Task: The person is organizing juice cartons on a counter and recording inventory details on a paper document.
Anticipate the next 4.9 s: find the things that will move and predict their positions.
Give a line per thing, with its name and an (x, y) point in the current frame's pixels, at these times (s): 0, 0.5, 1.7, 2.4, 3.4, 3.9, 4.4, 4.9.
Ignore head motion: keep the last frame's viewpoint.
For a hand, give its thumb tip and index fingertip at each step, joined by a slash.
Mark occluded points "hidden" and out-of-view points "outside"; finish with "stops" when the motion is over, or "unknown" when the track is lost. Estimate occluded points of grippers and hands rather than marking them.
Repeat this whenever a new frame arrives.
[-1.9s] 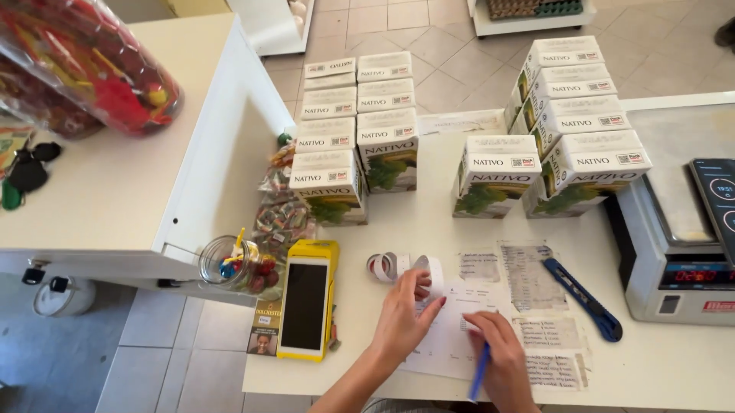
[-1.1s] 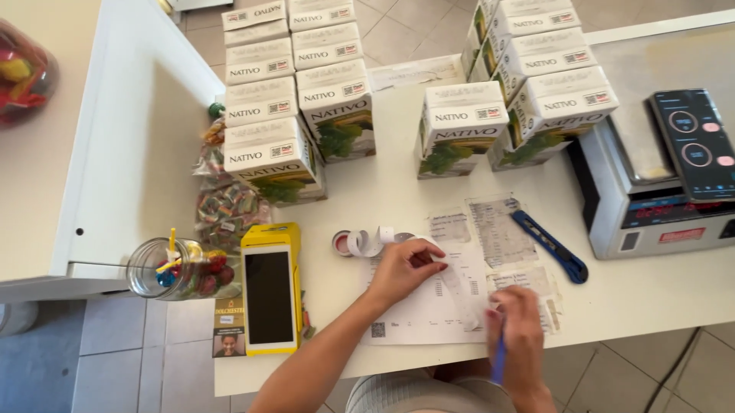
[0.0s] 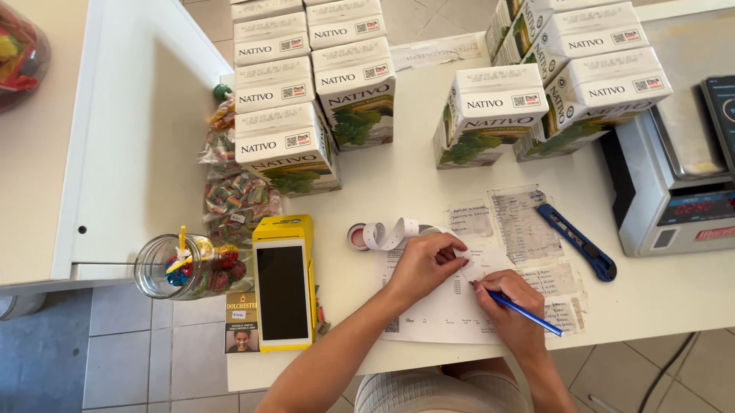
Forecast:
blue ballpoint pen: (518, 309) (514, 309) (518, 307) (521, 306) (481, 241) stops
left hand: (467, 261)/(464, 252) (468, 261)/(464, 253) (467, 261)/(464, 252) (467, 259)/(464, 251) (475, 260)/(465, 238) (471, 257)/(458, 236) (481, 184)/(474, 161) (469, 150)/(492, 102)
right hand: (477, 286)/(482, 292) (475, 286)/(480, 292) (480, 282)/(490, 297) (483, 280)/(490, 293) (482, 284)/(480, 267) (485, 285)/(481, 285) (505, 156)/(512, 152) (500, 131)/(509, 131)

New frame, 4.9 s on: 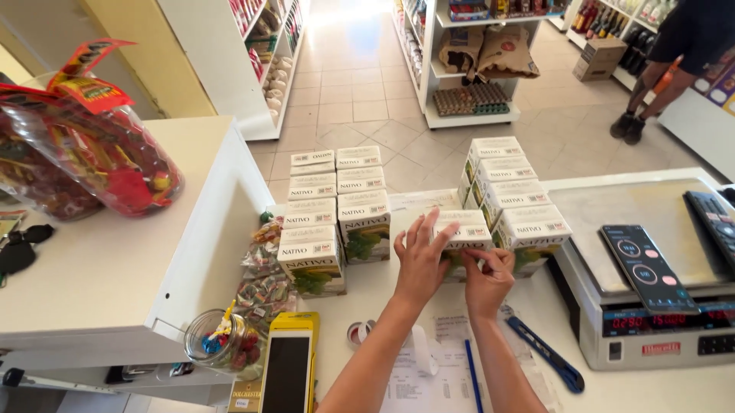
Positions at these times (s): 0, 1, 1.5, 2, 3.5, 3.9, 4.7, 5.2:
blue ballpoint pen: (473, 376) (473, 376) (473, 376) (473, 376) (473, 376) (473, 376) outside outside
roll of white price labels: (365, 333) (365, 333) (365, 333) (365, 333) (365, 333) (365, 333) (383, 333) (381, 339)
Nativo carton: (462, 241) (461, 248) (444, 188) (453, 171) (450, 177) stops
Nativo carton: (365, 226) (365, 226) (365, 226) (365, 226) (375, 236) (447, 267) (456, 264) (456, 264)
left hand: (444, 262)/(455, 229) (465, 268)/(437, 239) (446, 206)/(429, 183) (452, 181)/(436, 159) (375, 252)/(379, 218) (465, 278)/(459, 238) (408, 361)/(396, 361) (454, 367)/(429, 353)
right hand: (464, 249)/(469, 249) (464, 293)/(465, 306) (463, 296)/(466, 306) (461, 296)/(464, 308) (452, 355)/(469, 351) (462, 362)/(479, 363) (463, 381)/(463, 372) (463, 386)/(465, 392)

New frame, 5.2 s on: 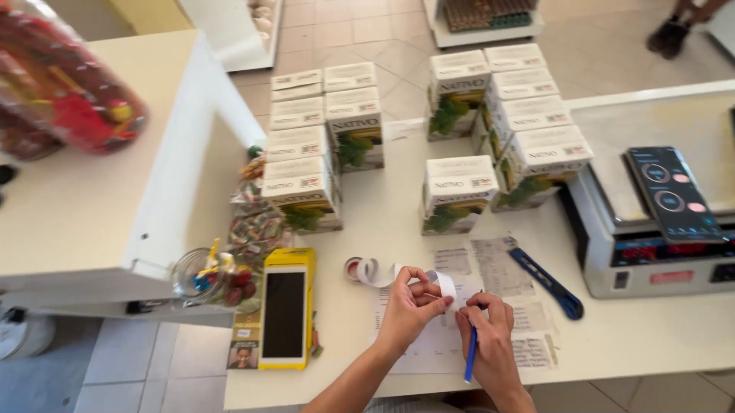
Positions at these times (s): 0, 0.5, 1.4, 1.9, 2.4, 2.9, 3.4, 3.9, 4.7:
blue ballpoint pen: (471, 350) (496, 367) (500, 331) (494, 332) (493, 332) (493, 331) (494, 330) (495, 329) (494, 297)
left hand: (451, 299)/(426, 285) (462, 294)/(453, 267) (459, 301)/(456, 286) (458, 302)/(456, 287) (458, 300)/(456, 286) (458, 300)/(456, 286) (458, 300)/(456, 287) (457, 300)/(456, 287) (460, 295)/(459, 281)
right hand: (460, 315)/(461, 321) (482, 335)/(484, 339) (465, 314)/(471, 322) (462, 317)/(469, 325) (461, 318)/(469, 326) (463, 316)/(470, 324) (464, 314)/(471, 323) (465, 314)/(471, 323) (490, 319)/(498, 318)

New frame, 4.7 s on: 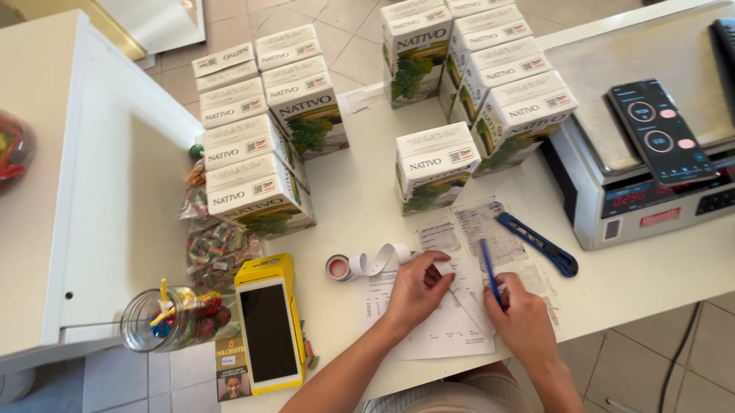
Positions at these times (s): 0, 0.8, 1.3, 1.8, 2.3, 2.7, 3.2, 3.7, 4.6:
roll of white price labels: (365, 263) (364, 263) (367, 264) (367, 267) (342, 277) stops
Nativo carton: (436, 168) (436, 168) (436, 168) (436, 168) (441, 162) (438, 166) (443, 165) (439, 91) (431, 76)
left hand: (453, 276)/(449, 261) (450, 274)/(435, 237) (451, 277)/(436, 239) (442, 282)/(422, 239) (421, 206)/(433, 146) (424, 191)/(435, 146) (429, 178)/(438, 143) (414, 105)/(431, 65) (426, 100)/(396, 18)
right hand: (486, 293)/(494, 289) (459, 293)/(456, 283) (465, 291)/(461, 285) (475, 276)/(478, 271) (443, 185)/(452, 183) (442, 177)/(462, 183) (489, 204)/(495, 200) (497, 215)/(497, 214) (500, 215)/(501, 215)

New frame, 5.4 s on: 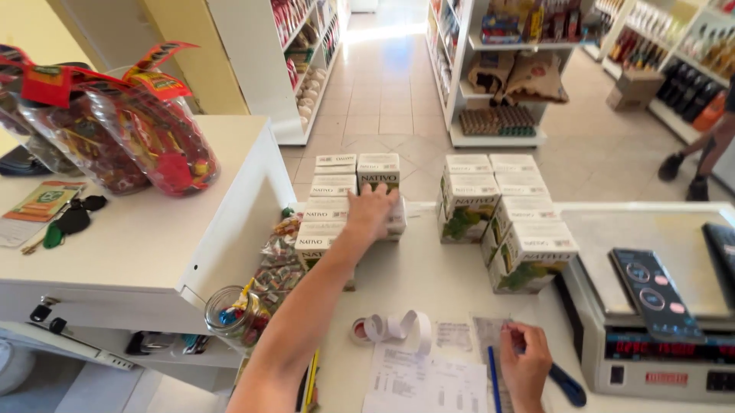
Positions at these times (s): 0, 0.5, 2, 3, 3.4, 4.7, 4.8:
blue ballpoint pen: (494, 380) (494, 380) outside (488, 403) (481, 406) stops
Nativo carton: (381, 215) (443, 257) stops
left hand: (377, 228)/(392, 200) (441, 261)/(457, 222) (452, 365)/(456, 341) (446, 372)/(448, 356) stops
right hand: (509, 329)/(509, 329) (509, 329)/(511, 332) (474, 412)/outside (452, 388)/(455, 389) stops

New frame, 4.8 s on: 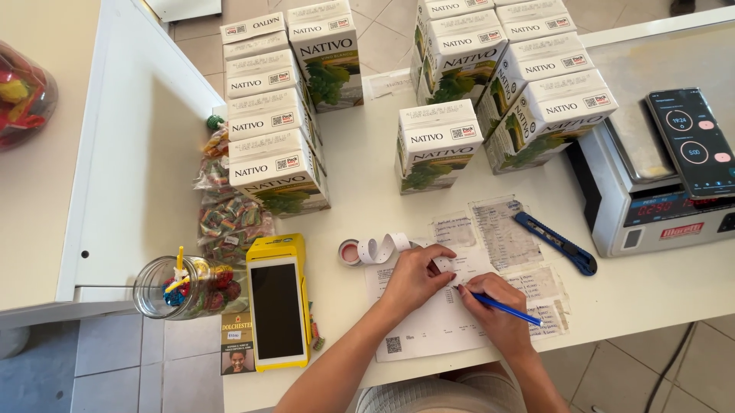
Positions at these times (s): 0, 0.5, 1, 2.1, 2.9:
blue ballpoint pen: (501, 306) (502, 306) (502, 306) (483, 249) (483, 249)
left hand: (454, 274)/(454, 260) (453, 274)/(455, 260) (455, 274)/(455, 259) (460, 275)/(457, 242) (456, 272)/(452, 240)
right hand: (461, 290)/(469, 296) (463, 289)/(471, 297) (464, 289)/(472, 296) (465, 293)/(465, 277) (464, 285)/(462, 284)

